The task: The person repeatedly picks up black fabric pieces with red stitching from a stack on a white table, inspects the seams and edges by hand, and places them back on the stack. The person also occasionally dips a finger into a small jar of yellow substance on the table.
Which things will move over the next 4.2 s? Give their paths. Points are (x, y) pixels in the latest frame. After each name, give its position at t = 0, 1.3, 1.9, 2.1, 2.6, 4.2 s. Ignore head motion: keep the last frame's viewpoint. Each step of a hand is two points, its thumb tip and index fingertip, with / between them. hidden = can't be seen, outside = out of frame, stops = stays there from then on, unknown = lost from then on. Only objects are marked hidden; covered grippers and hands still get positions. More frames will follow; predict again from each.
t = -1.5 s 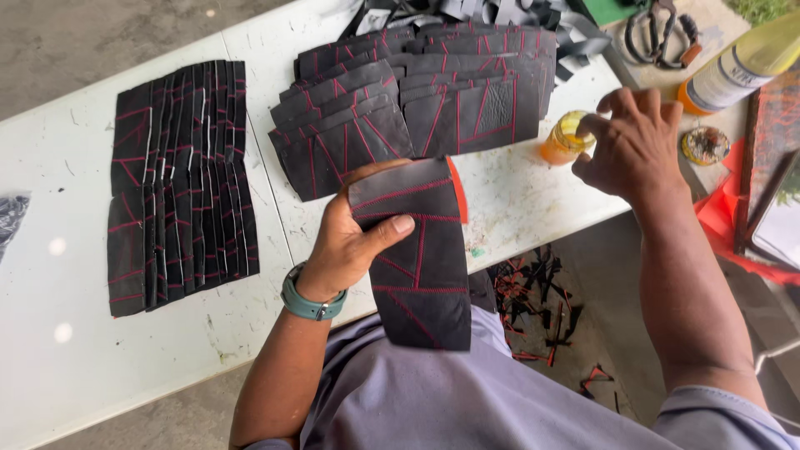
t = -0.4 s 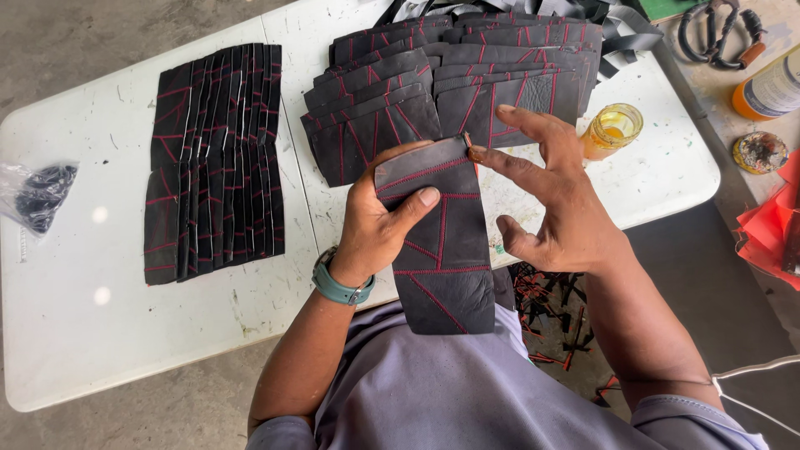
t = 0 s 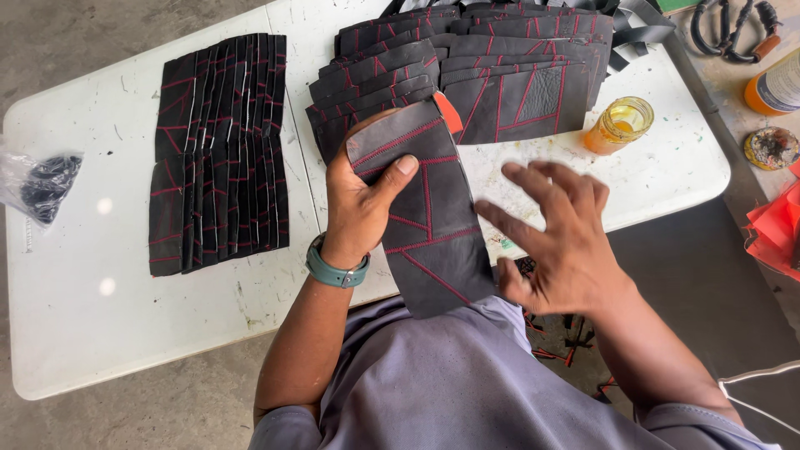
black two-panel piece with red stitching: (422, 206) (381, 148) (372, 144) (374, 143) (382, 146) (61, 83)
left hand: (413, 159)/(399, 117) (405, 172)/(395, 151) (390, 161)/(372, 131) (391, 161)/(376, 133) (397, 164)/(384, 134) (75, 66)/(45, 41)
right hand: (499, 261)/(483, 206) (488, 249)/(474, 183) (491, 249)/(478, 205) (496, 258)/(489, 206) (486, 236)/(474, 188) (491, 238)/(498, 186)

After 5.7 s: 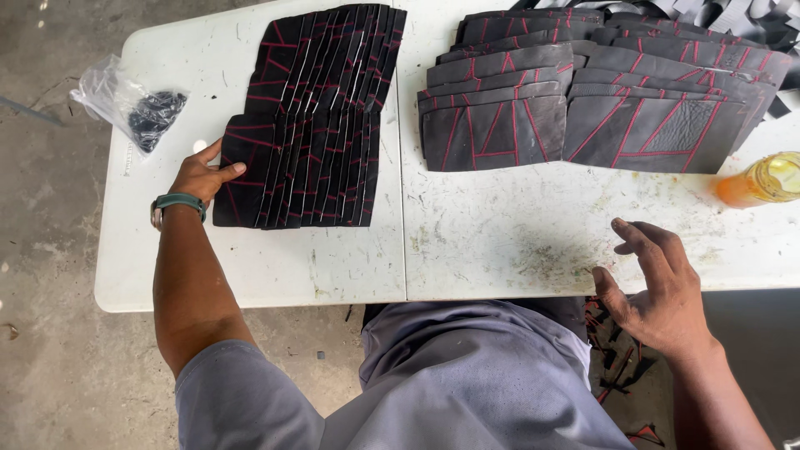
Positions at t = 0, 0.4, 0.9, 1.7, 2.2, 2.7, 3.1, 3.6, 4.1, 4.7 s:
black two-panel piece with red stitching: (255, 127) (303, 112) stops
black two-panel piece with red stitching: (566, 129) (566, 129) (561, 126) (602, 100) (595, 86) (606, 145) (573, 217) (572, 211) (567, 195) (536, 183)
left hand: (243, 169)/(227, 140) (300, 115)/(271, 82) (620, 159)/(646, 87) (635, 93)/(662, 47) (626, 78)/(628, 61) (622, 141)/(650, 70) (607, 189)/(635, 88) (599, 186)/(620, 97) (600, 159)/(612, 85) (554, 156)/(563, 107)
right hand: (595, 271)/(619, 222) (764, 240)/outside (731, 219)/(762, 185) (768, 221)/(789, 185) outside outside outside outside/(784, 114) (702, 237)/(713, 151) (752, 204)/(772, 179)

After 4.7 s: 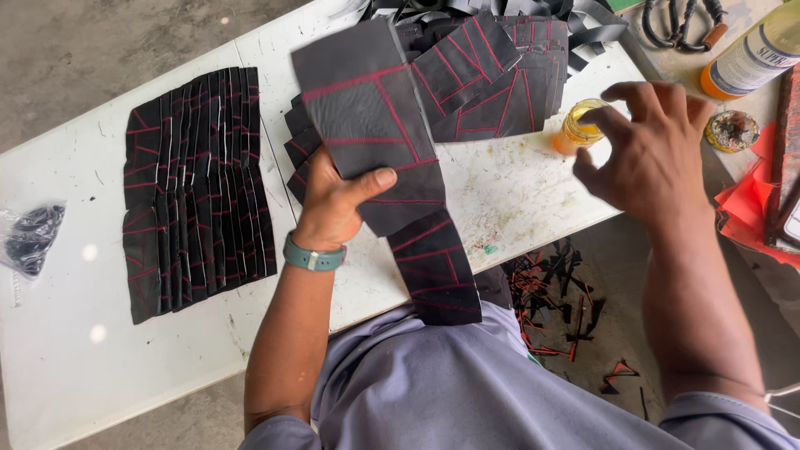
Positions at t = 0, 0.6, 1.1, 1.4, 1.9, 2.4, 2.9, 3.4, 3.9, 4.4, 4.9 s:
black two-panel piece with red stitching: (400, 194) (413, 201) (441, 207) (440, 205) (431, 187) (413, 183) (406, 182) (411, 174) (406, 168) (401, 180) (409, 175)
left hand: (391, 169)/(385, 126) (412, 166)/(411, 146) (442, 186)/(443, 159) (436, 180)/(436, 149) (419, 159)/(413, 131) (399, 145)/(383, 115) (397, 163)/(391, 125) (420, 181)/(416, 151) (417, 175)/(409, 145) (409, 154)/(379, 117) (418, 241)/(382, 203)
right hand: (577, 157)/(582, 132) (575, 154)/(583, 121) (522, 181)/(498, 89) (537, 202)/(513, 129) (499, 229)/(469, 154) (481, 242)/(458, 184) (453, 216)/(472, 156) (475, 227)/(456, 161) (486, 227)/(472, 183) (584, 168)/(591, 133) (609, 166)/(617, 133)

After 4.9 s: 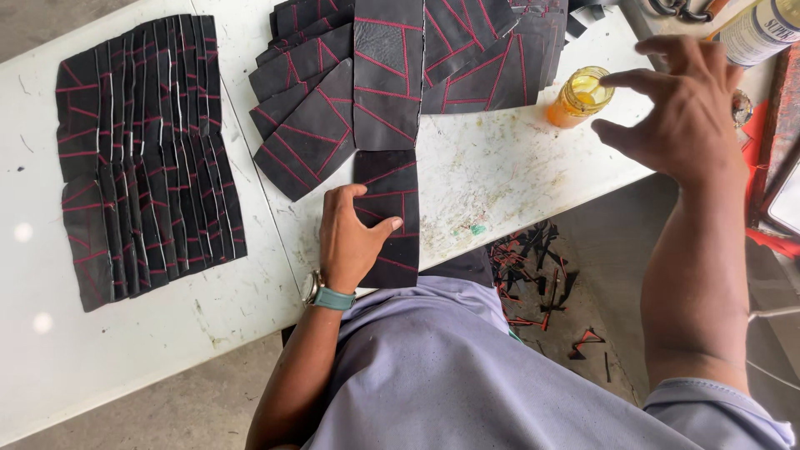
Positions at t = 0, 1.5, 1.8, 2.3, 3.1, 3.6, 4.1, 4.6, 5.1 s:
black two-panel piece with red stitching: (385, 150) (400, 149) (396, 144) (391, 123) (391, 103) (375, 118) (357, 123) (287, 147) outside
left hand: (399, 223)/(358, 182) (399, 220)/(384, 178) (397, 214)/(380, 172) (397, 194)/(374, 151) (406, 189)/(390, 150) (386, 165)/(362, 128) (370, 155)/(343, 121) (278, 153)/(229, 99) outside
right hand: (601, 132)/(610, 95) (483, 199)/(441, 150) (471, 217)/(439, 163) (462, 243)/(440, 179) (594, 129)/(599, 114) (487, 257)/(446, 175) (475, 270)/(451, 201) (492, 265)/(485, 213) (472, 251)/(471, 187)

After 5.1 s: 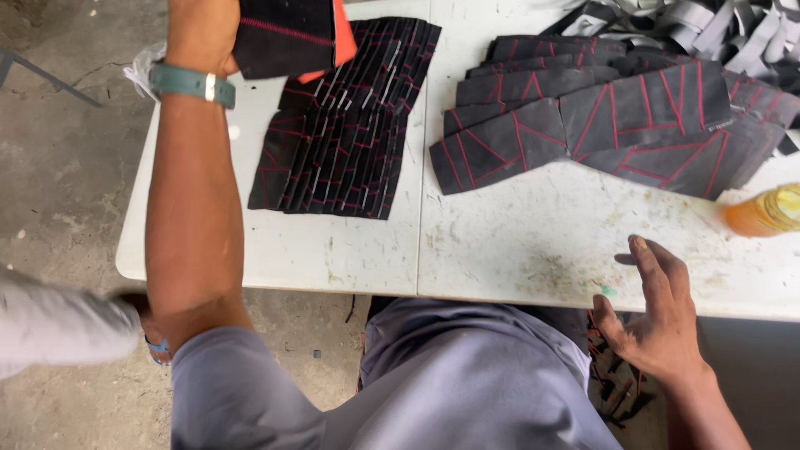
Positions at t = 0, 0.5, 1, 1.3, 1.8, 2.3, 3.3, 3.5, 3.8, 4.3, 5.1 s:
black two-panel piece with red stitching: (288, 35) (280, 63) (271, 107) (264, 118) (274, 114) stops
black two-panel piece with red stitching: (565, 126) (565, 126) (565, 126) (565, 126) (565, 126) (559, 122) (531, 127) (505, 133) (514, 177) (536, 207) (528, 202)
left hand: outside (258, 81)/(242, 73) (253, 138)/(241, 118) (257, 154)/(241, 130) (259, 159)/(228, 125) (553, 137)/(560, 86) (570, 145)/(612, 58) (544, 151)/(572, 89) (555, 139)/(562, 89) (570, 198)/(588, 125) (563, 191)/(575, 120)
right hand: (600, 299)/(639, 239) (595, 298)/(623, 236) (585, 295)/(606, 235) (585, 294)/(604, 233) (585, 288)/(605, 235) (772, 247)/outside (782, 253)/outside (792, 250)/outside outside outside/(762, 90) (683, 239)/(684, 139)

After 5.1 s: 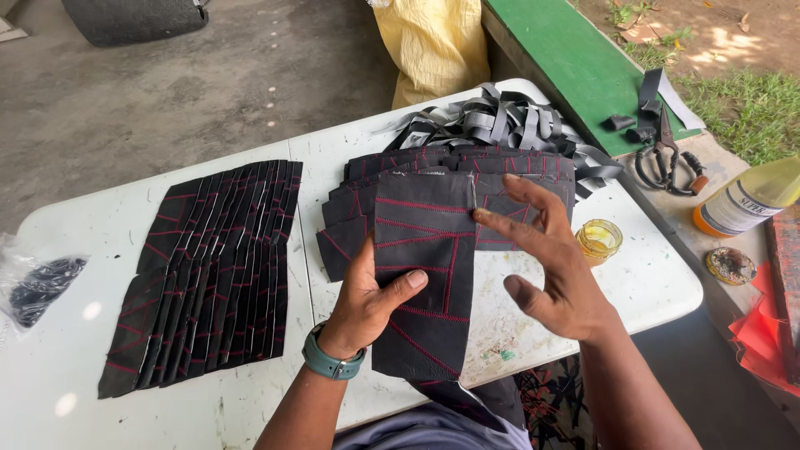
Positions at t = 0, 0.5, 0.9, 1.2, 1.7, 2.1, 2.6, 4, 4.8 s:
black two-panel piece with red stitching: (425, 288) (427, 276) (427, 281) (441, 292) (429, 292) (428, 287) (415, 286) (424, 247) (422, 249)
left hand: (423, 276)/(415, 221) (421, 232)/(405, 183) (418, 239)/(404, 192) (435, 266)/(425, 213) (424, 257)/(413, 207) (412, 263)/(406, 222) (420, 287)/(418, 257) (426, 308)/(427, 283) (425, 320)/(416, 279)
right hand: (507, 291)/(484, 221) (495, 314)/(473, 261) (514, 347)/(495, 284) (530, 265)/(505, 184) (493, 320)/(478, 261) (463, 328)/(500, 251) (478, 319)/(461, 250) (599, 261)/(600, 241) (497, 307)/(461, 243)

